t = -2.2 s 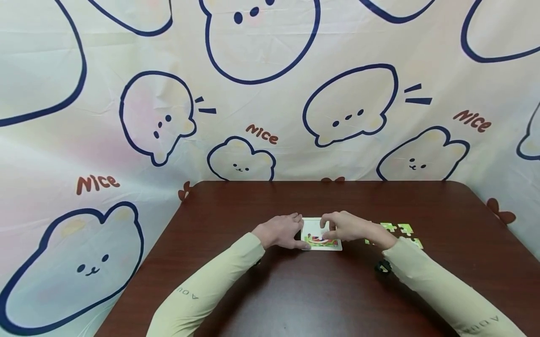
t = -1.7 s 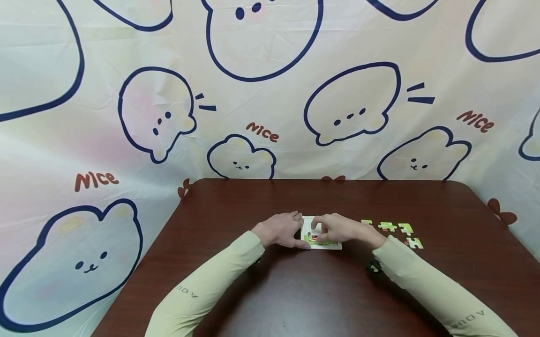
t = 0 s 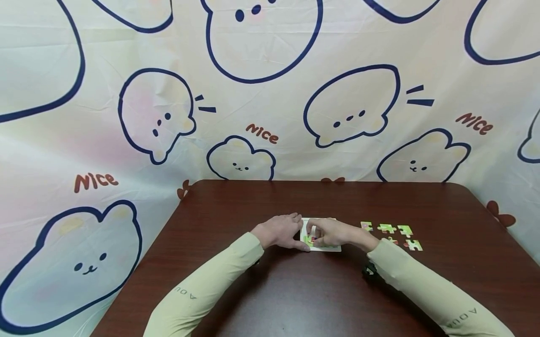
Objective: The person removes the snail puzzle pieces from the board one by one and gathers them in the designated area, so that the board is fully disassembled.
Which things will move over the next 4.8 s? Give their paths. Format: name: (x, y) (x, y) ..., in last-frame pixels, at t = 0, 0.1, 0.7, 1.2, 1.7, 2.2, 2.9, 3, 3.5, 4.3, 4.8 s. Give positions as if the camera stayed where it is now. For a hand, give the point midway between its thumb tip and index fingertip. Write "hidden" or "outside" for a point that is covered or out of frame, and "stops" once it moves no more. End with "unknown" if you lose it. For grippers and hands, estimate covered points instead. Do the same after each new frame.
green corner puzzle piece: (307, 241) (308, 241) (309, 240) (310, 237) (324, 234) (342, 234) (364, 241) (366, 244) (374, 256) stops
right hand: (306, 240) (305, 239) (306, 235) (308, 231) (321, 227) (338, 230) (358, 237) (360, 240) (367, 251) stops

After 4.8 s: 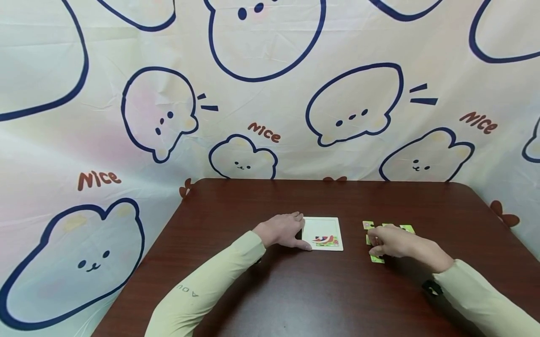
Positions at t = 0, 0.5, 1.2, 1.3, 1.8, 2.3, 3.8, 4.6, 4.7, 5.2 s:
red and green edge puzzle piece: (321, 241) (321, 241) (321, 241) (321, 241) (321, 241) (321, 241) (321, 241) (322, 239) (324, 238) (335, 235)
right hand: (365, 252) (357, 239) (332, 235) (329, 234) (321, 235) (318, 240) (320, 241) (321, 237) (323, 236) (336, 234)

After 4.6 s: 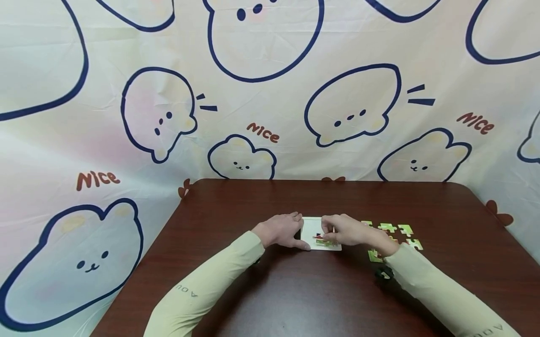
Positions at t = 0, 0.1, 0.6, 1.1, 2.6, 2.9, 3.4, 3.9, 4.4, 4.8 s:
red and green edge puzzle piece: (321, 239) (323, 238) (334, 235) (350, 233) (393, 259) stops
right hand: (319, 237) (321, 236) (334, 234) (352, 234) (391, 255) (389, 256) (384, 248) (348, 231) (332, 232) (328, 237)

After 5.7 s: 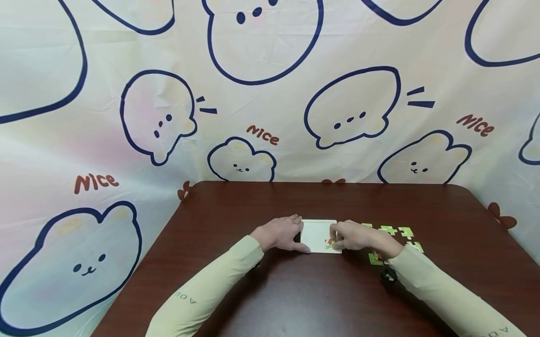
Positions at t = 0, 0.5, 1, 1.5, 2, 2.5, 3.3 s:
orange and green corner puzzle piece: (331, 243) (330, 242) (335, 237) (359, 236) (383, 241) (407, 253) (420, 265)
right hand: (327, 244) (327, 241) (332, 237) (351, 234) (374, 239) (398, 247) (406, 259)

